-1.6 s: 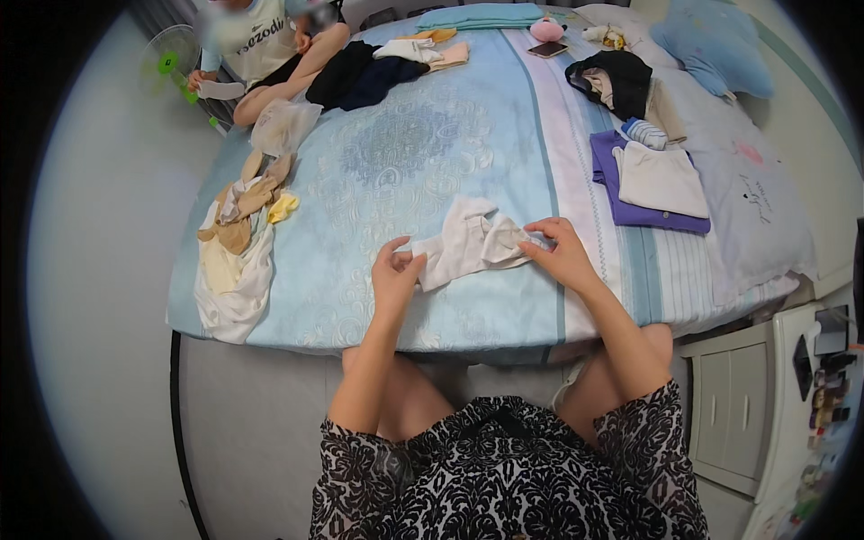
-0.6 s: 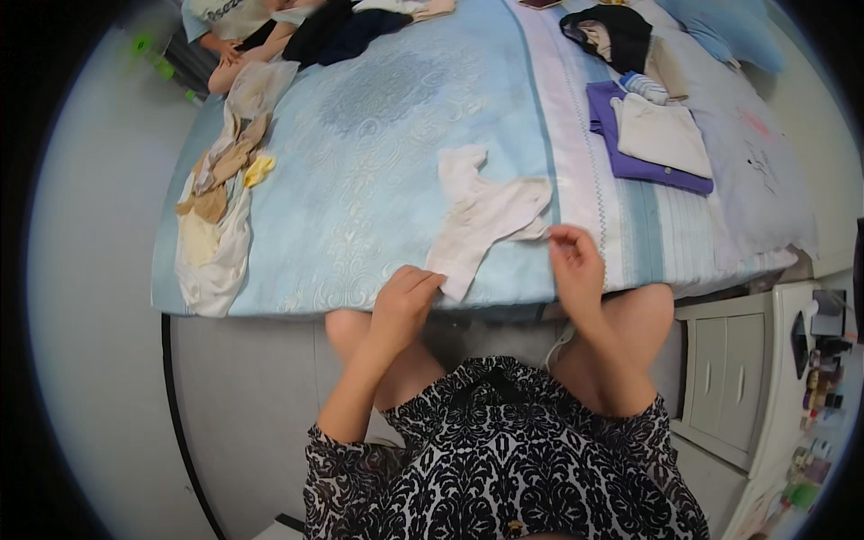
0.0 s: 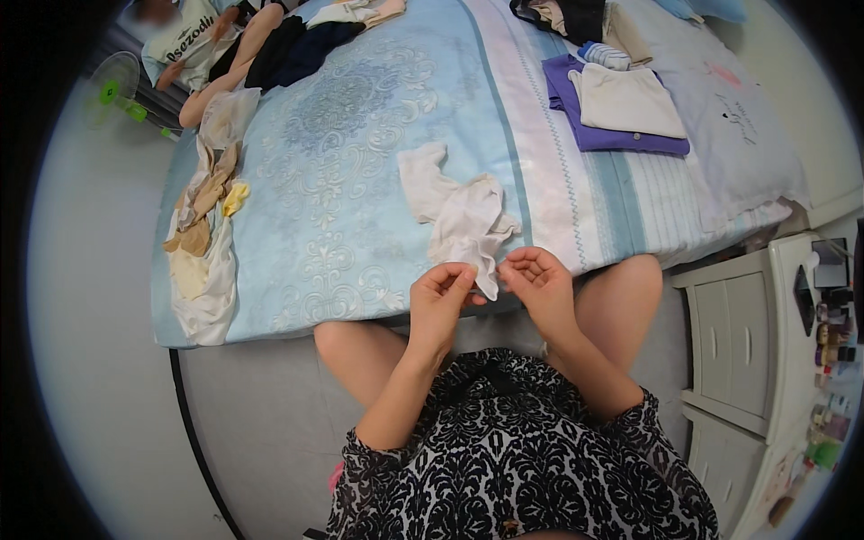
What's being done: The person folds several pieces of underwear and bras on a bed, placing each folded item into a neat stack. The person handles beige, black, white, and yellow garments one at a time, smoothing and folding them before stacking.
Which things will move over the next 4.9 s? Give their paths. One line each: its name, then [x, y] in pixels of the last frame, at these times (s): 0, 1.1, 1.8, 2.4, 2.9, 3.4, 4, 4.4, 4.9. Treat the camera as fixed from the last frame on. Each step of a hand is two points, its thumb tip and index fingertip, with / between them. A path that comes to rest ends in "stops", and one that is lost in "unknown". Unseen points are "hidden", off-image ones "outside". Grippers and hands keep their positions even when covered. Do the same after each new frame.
white sock: [470, 236] [476, 234] [362, 239] [384, 187] [439, 249] stops
white sock: [424, 182] [424, 182] [444, 203] [512, 197] [603, 201] [497, 241] [446, 234] [387, 249] [407, 234]
left hand: [473, 271]/[479, 271] [450, 270]/[452, 272] [297, 254]/[304, 253] [351, 175]/[327, 127] [370, 246]/[331, 216] [458, 270]/[459, 259] [363, 234]/[374, 233] [331, 224]/[344, 229] [331, 188]/[350, 193]
right hand: [504, 271]/[503, 259] [493, 273]/[489, 258] [514, 209]/[513, 207] [574, 190]/[587, 162] [632, 181]/[640, 153] [573, 162]/[570, 141] [548, 188]/[545, 181] [517, 209]/[518, 192] [483, 241]/[474, 208]

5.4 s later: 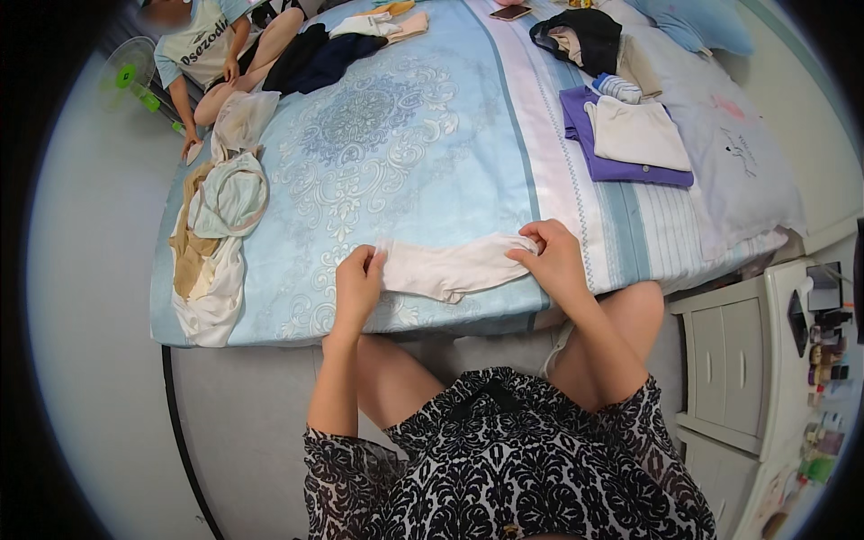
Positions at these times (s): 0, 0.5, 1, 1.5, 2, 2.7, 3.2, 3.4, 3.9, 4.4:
white sock: [452, 292] [446, 248] [438, 223] [428, 214] [439, 211] [435, 205] [442, 189] [442, 179] [475, 201] [473, 198]
white sock: [452, 267] [446, 241] [437, 220] [427, 211] [439, 208] [435, 205] [442, 189] [442, 179] [474, 202] [472, 199]
left hand: [381, 255]/[377, 257] [399, 225]/[384, 211] [436, 285]/[454, 251] [434, 270]/[405, 233] [449, 259]/[453, 221] [423, 216]/[408, 201] [445, 213]/[430, 190] [430, 183]/[420, 175] [464, 215]/[450, 197] [478, 214]/[469, 192]
right hand: [514, 253]/[525, 233] [516, 257]/[518, 230] [509, 252]/[484, 238] [446, 222]/[453, 206] [467, 237]/[465, 213] [447, 189]/[447, 188] [458, 173]/[463, 182] [479, 196]/[473, 202] [488, 199]/[482, 177] [495, 199]/[501, 182]

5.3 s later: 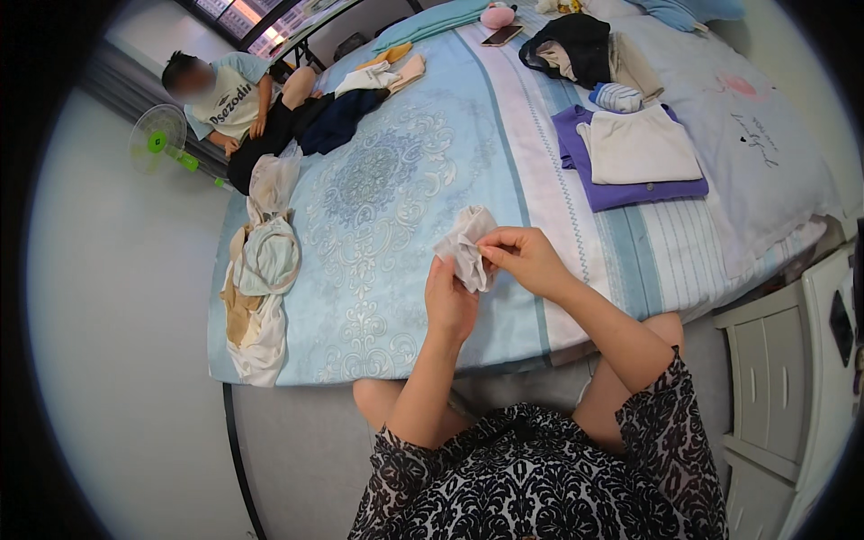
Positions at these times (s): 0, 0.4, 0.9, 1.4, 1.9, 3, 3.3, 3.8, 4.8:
white sock: [467, 246] [471, 250] [450, 253] [495, 276] [480, 246] [481, 242] [479, 240] [470, 263] [488, 266]
white sock: [467, 246] [471, 250] [450, 253] [495, 276] [480, 246] [481, 242] [479, 240] [470, 263] [488, 266]
left hand: [454, 253]/[466, 234] [463, 258]/[462, 244] [446, 242]/[447, 234] [467, 249]/[496, 246] [497, 275]/[477, 228] [462, 271]/[452, 261] [467, 270]/[452, 262] [454, 279]/[436, 274] [442, 244]/[470, 251]
right hand: [484, 251]/[477, 254] [489, 244]/[480, 247] [471, 279]/[466, 258] [504, 229]/[507, 216] [501, 228]/[494, 218] [499, 226]/[493, 223] [494, 232]/[489, 232] [482, 254]/[479, 255] [489, 242]/[495, 249]

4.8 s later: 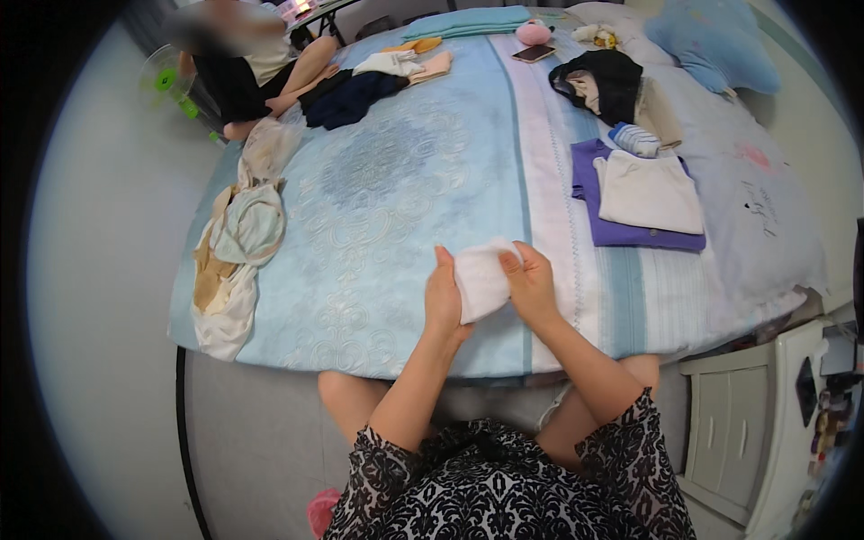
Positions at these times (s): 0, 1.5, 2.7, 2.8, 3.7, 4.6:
white sock: [485, 279] [640, 128] stops
white sock: [485, 279] [640, 128] stops
yellow underwear: hidden hidden [271, 231] [271, 231] hidden [352, 94]
white garment: [227, 319] [227, 319] [227, 319] [214, 328] [203, 321] [203, 321]
left hand: [440, 249]/[467, 261] [472, 253]/[472, 231] [263, 294]/[247, 274] [239, 296]/[231, 281] [234, 277]/[239, 250] [198, 120]/[200, 108]
right hand: [490, 257]/[493, 264] [529, 181]/[522, 150] [515, 211]/[507, 201] stops

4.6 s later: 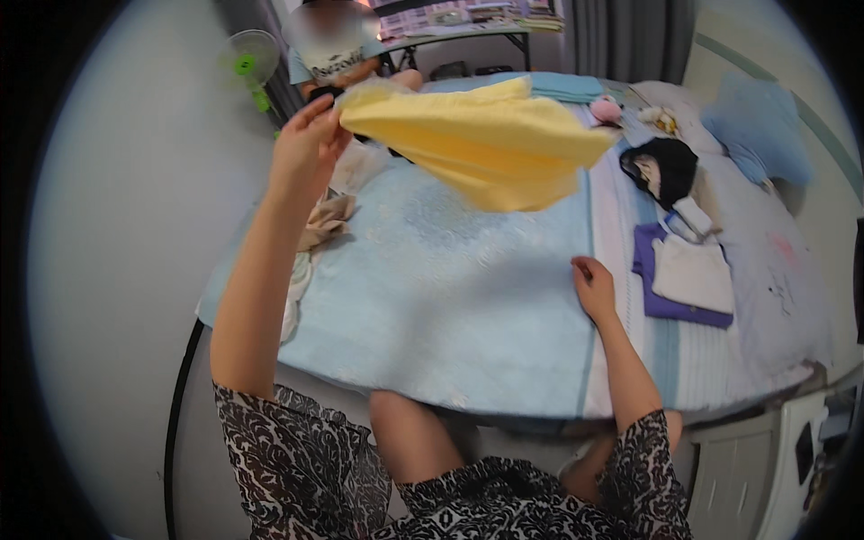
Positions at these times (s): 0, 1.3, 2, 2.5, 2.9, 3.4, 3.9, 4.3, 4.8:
yellow underwear: [486, 142] [587, 199] [529, 310] [528, 321] [537, 224] [537, 266] [517, 336] [518, 344] [521, 306]
left hand: [337, 112]/[335, 101] [513, 173]/[528, 156] [481, 341]/[487, 318] [542, 243]/[549, 231] [455, 143]/[469, 122] [393, 237]/[444, 203] [458, 269]/[463, 260] [481, 286]/[480, 276] [431, 231]/[425, 229]
right hand: [584, 271]/[580, 265] [657, 265]/[660, 251] [604, 326]/[612, 310] [585, 317]/[591, 299] [612, 252]/[621, 228] [672, 240]/[677, 235] [575, 277]/[583, 281] [578, 273]/[584, 277] [601, 251]/[610, 249]

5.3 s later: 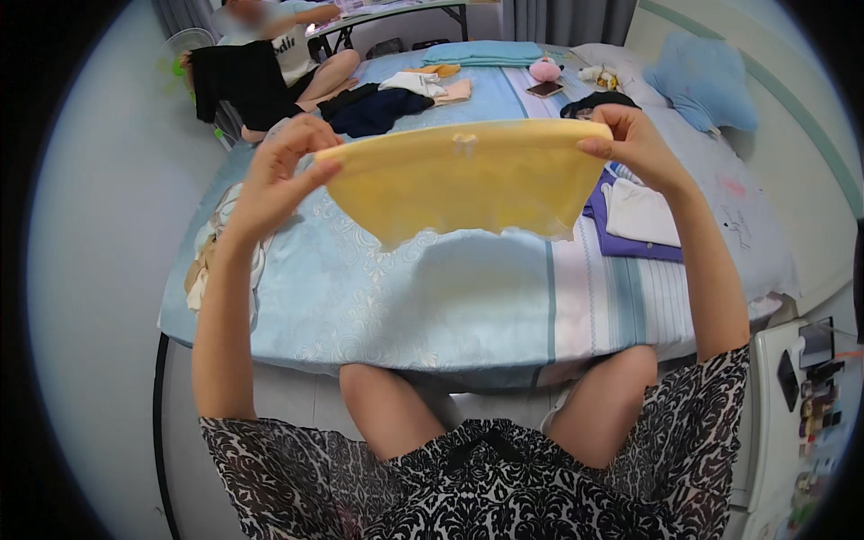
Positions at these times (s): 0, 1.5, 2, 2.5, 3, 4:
yellow underwear: [462, 178] [466, 300] [449, 198] [462, 244] [492, 177] [488, 271]
left hand: [340, 161]/[326, 161] [417, 246]/[410, 233] [398, 170]/[412, 106] [408, 174]/[412, 140] [430, 219]/[437, 178] [474, 290]/[458, 248]
right hand: [580, 146]/[601, 145] [416, 296]/[410, 263] [492, 188]/[484, 153] [490, 166]/[486, 166] [541, 206]/[535, 184] [512, 245]/[520, 221]

